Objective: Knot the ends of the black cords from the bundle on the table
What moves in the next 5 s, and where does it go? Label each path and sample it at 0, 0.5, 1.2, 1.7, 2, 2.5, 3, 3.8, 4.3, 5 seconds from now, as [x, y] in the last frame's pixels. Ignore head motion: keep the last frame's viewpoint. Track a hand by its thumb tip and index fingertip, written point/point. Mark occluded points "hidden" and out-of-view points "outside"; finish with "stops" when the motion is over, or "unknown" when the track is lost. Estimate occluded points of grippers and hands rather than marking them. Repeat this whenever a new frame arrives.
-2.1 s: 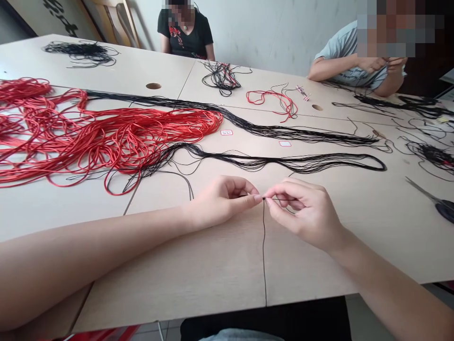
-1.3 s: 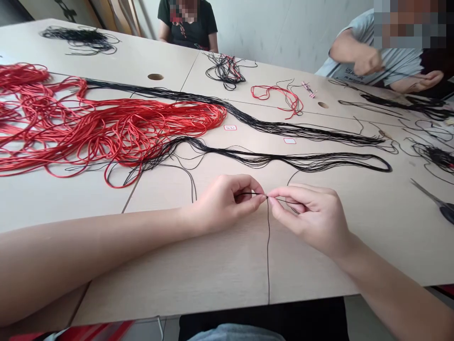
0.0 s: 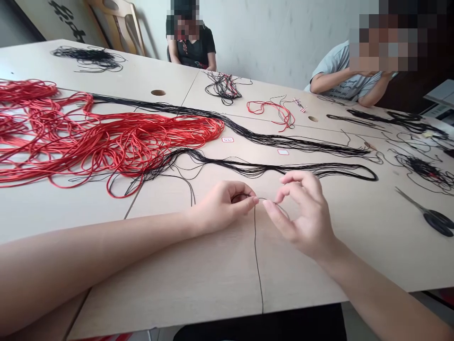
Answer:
thin black cord: [256, 201] [257, 201] [258, 204] [259, 207] [259, 207] [256, 210] [257, 214] [256, 199] [262, 210] [263, 224]
left hand: [264, 202]/[258, 209] [261, 196]/[256, 207] [263, 201]/[258, 209] [255, 209]/[260, 210] [256, 209]/[260, 210] [255, 212]/[255, 217] [256, 216]/[255, 224] [257, 195]/[255, 201] [260, 211]/[264, 217] [256, 225]/[259, 232]
right hand: [266, 205]/[273, 206] [268, 211]/[264, 219] [260, 204]/[263, 216] [260, 205]/[285, 217] [261, 207]/[285, 219] [258, 206]/[290, 218] [264, 213]/[297, 228] [258, 207]/[255, 220] [272, 210]/[290, 216] [265, 217]/[289, 224]

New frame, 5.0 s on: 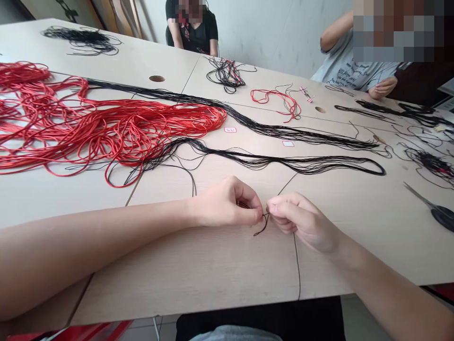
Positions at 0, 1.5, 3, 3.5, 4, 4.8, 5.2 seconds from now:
thin black cord: [266, 216] [265, 197] [261, 197] [261, 203] [265, 198] [262, 198] [260, 204]
left hand: [259, 218]/[262, 224] [265, 195]/[262, 201] [257, 198]/[260, 201] [253, 206]/[259, 207] [261, 199]/[266, 201] [261, 198]/[262, 203] [254, 204]/[258, 209]
right hand: [269, 209]/[294, 217] [268, 197]/[263, 211] [270, 201]/[307, 215] [274, 210]/[309, 224] [279, 195]/[314, 209] [277, 200]/[314, 214] [274, 206]/[309, 223]

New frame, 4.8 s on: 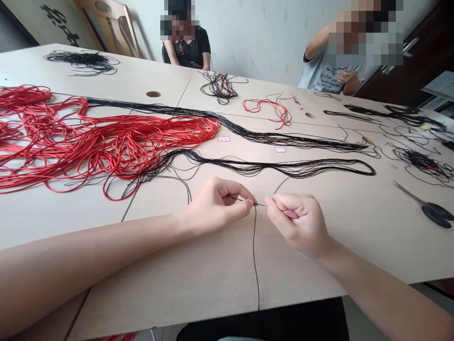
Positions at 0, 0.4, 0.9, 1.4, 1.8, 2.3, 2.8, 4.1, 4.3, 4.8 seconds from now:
thin black cord: [255, 205] [253, 210] [250, 206] [251, 209] [249, 196] [251, 192] [255, 203] [255, 189] stops
left hand: [253, 205]/[255, 209] [247, 211]/[252, 216] [245, 206]/[247, 213] [246, 207]/[247, 214] [246, 198]/[247, 206] [253, 189]/[251, 197] [252, 202]/[253, 208] [249, 187]/[248, 197] [248, 187]/[245, 198] [249, 185]/[251, 193]
right hand: [269, 205]/[302, 218] [266, 211]/[298, 226] [266, 202]/[297, 215] [268, 210]/[299, 224] [272, 186]/[281, 192] [258, 203]/[248, 203] [261, 203]/[260, 212] unknown

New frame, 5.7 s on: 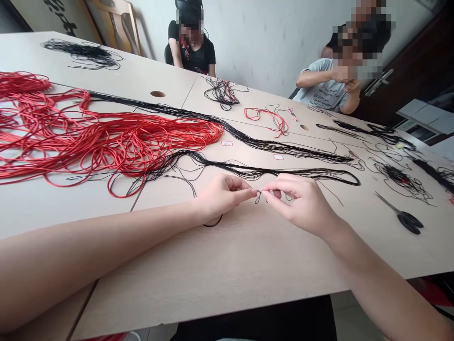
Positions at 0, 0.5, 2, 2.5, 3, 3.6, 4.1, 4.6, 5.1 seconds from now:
thin black cord: [258, 194] [260, 198] [257, 197] [257, 197] [259, 200] [253, 199] [255, 197] [255, 200] [254, 203]
left hand: [261, 192]/[254, 200] [261, 197]/[254, 206] [257, 194]/[256, 202] [254, 194]/[258, 201] [254, 195]/[255, 204] [252, 198]/[250, 206] [253, 195]/[254, 203] [252, 198]/[254, 205] [248, 204]/[250, 211]

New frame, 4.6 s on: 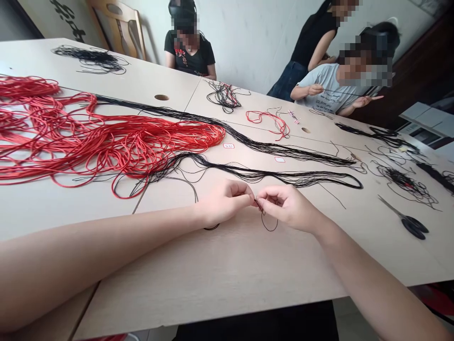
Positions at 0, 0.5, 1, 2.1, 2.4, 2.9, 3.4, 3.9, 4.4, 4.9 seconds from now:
thin black cord: [257, 203] [256, 206] [254, 206] [260, 202] [260, 206] [257, 210] [261, 195] [261, 197] [259, 206] [260, 209]
left hand: [254, 200]/[255, 208] [250, 207]/[252, 213] [248, 205]/[249, 211] [252, 193]/[256, 210] [257, 210]/[260, 214] [255, 210]/[254, 217] [259, 194]/[255, 202] [259, 196]/[254, 204] [257, 205]/[257, 213] [258, 211]/[254, 219]
right hand: [259, 203]/[259, 211] [258, 215]/[267, 218] [256, 213]/[265, 217] [263, 205]/[273, 214] [263, 212]/[273, 218] [259, 214]/[272, 219] [280, 200]/[282, 203] [277, 220]/[270, 220] [266, 204]/[261, 201] [265, 206]/[259, 203]

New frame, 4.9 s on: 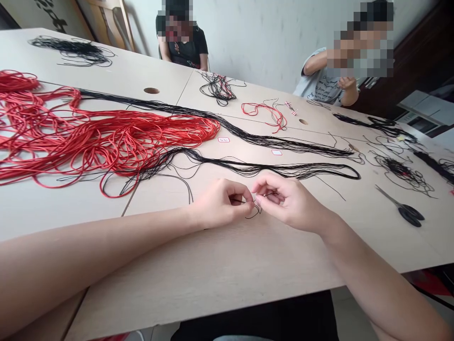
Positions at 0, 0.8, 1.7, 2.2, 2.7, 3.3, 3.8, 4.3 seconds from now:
thin black cord: [255, 204] [252, 195] [249, 194] [256, 194] [258, 195] [250, 194] [259, 195] [259, 193]
left hand: [253, 206]/[250, 214] [255, 197]/[252, 206] [251, 192]/[247, 202] [252, 193]/[247, 203] [256, 193]/[248, 202] [254, 193]/[248, 203] [256, 195]/[250, 203] [257, 193]/[252, 201]
right hand: [260, 201]/[254, 198] [263, 207]/[267, 208] [394, 220]/[397, 232] [401, 197]/[393, 184] unknown

